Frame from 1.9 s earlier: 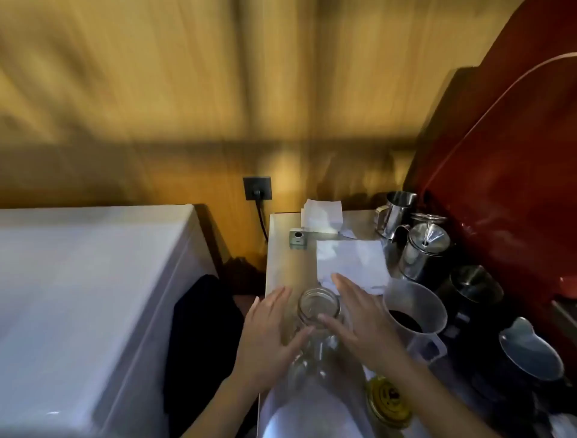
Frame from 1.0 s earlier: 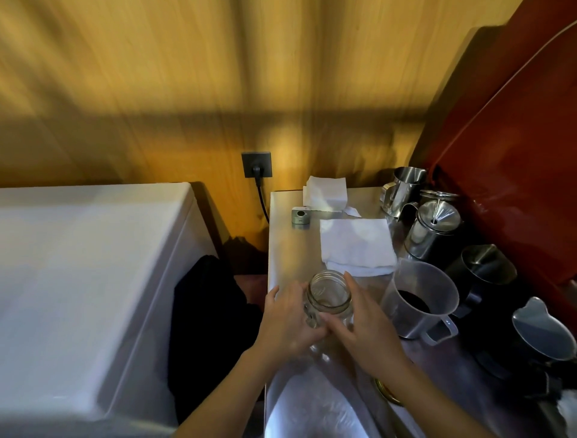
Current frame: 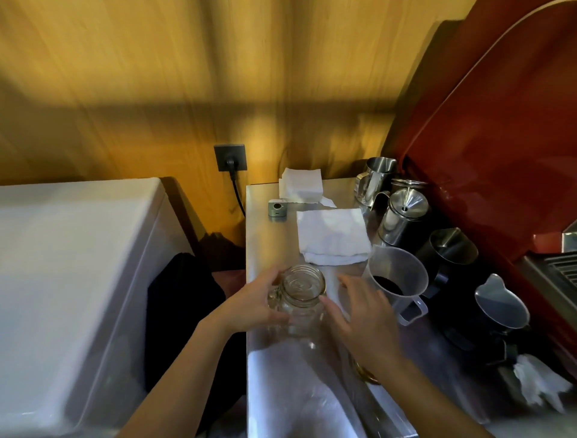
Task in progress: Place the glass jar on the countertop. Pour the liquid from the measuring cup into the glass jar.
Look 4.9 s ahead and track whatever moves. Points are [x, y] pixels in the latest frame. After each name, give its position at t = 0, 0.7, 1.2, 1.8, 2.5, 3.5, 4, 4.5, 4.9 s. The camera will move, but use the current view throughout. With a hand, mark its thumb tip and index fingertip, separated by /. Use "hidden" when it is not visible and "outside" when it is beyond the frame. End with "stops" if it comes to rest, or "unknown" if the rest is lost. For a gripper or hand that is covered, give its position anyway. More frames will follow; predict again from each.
translucent plastic measuring cup: [394, 282] [391, 282] [381, 273] [374, 262] [348, 253] [325, 247] [318, 249] [314, 246] [313, 248]
left hand: [298, 320]/[297, 269] [298, 325]/[297, 272] [305, 323]/[300, 271] [268, 293]/[272, 296] [278, 297]/[285, 309] [279, 296]/[285, 304] stops
right hand: [323, 294]/[338, 281] [408, 288]/[406, 312] [411, 270]/[407, 273] [401, 239]/[395, 231] [341, 225]/[342, 223] [302, 231]/[306, 232] [295, 241]/[306, 242] [291, 238]/[306, 239] [289, 240]/[306, 242]

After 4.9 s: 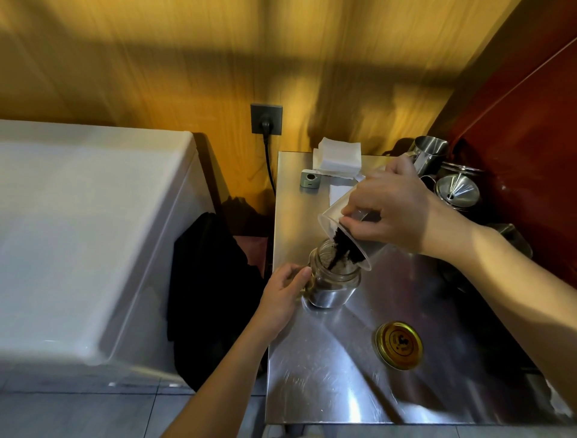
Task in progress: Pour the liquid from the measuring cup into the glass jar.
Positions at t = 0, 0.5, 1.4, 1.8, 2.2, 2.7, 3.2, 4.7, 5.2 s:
translucent plastic measuring cup: [362, 224] [362, 222] [361, 218] [361, 217] [360, 216] [359, 216] [359, 213] [360, 211] [359, 216]
right hand: [341, 212]/[357, 217] [340, 211]/[357, 216] [337, 217]/[356, 222] [334, 213]/[355, 220] [333, 213]/[352, 221] [334, 218]/[352, 224] [331, 215]/[351, 221] [328, 219]/[347, 225] [325, 228]/[345, 235]

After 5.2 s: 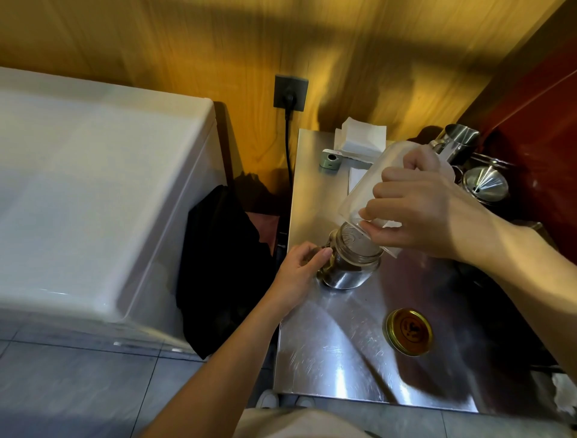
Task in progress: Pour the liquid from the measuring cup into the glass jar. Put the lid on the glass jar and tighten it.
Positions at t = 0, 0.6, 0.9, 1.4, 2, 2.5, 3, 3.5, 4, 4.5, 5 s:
translucent plastic measuring cup: [393, 197] [390, 194] [386, 194] [404, 199] [452, 248] [453, 259] stops
gold metal jar lid: [408, 331] [408, 331] [408, 331] [408, 331] [408, 331] [408, 331] [408, 331] [406, 330] [420, 302] [382, 233] [364, 242]
left hand: [331, 249]/[329, 260] [332, 248]/[328, 260] [331, 249]/[328, 261] [329, 251]/[326, 262] [332, 248]/[332, 239] [330, 244]/[333, 237] [327, 245]/[333, 237] [327, 243]/[332, 236] [325, 243]/[338, 237] [337, 268]/[334, 239] [361, 281]/[344, 225]
right hand: [358, 205]/[376, 215] [358, 203]/[380, 216] [355, 205]/[377, 218] [380, 203]/[385, 208] [487, 246]/[490, 252] [486, 271]/[482, 277] [474, 304]/[507, 301] [378, 336]/[412, 310] [389, 311]/[417, 282] [359, 253]/[372, 213] [352, 266]/[344, 220]

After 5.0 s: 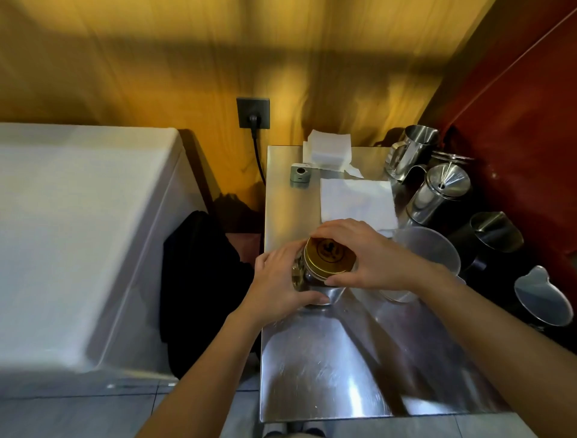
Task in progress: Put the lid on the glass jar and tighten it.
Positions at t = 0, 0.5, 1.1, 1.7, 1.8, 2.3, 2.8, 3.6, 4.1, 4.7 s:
left hand: [333, 294]/[313, 239] [337, 288]/[324, 240] [343, 287]/[318, 241] [343, 285]/[320, 240] [343, 285]/[319, 239] [341, 290]/[321, 244] [339, 289]/[320, 243] [326, 302]/[326, 247] [331, 305]/[328, 248] [337, 296]/[317, 252]
right hand: [321, 281]/[308, 235] [310, 275]/[310, 229] [328, 277]/[308, 230] [331, 277]/[302, 235] [331, 278]/[303, 236] [311, 266]/[321, 228] [305, 264]/[347, 243] [315, 286]/[303, 247] [312, 288]/[303, 259] [305, 276]/[309, 248]

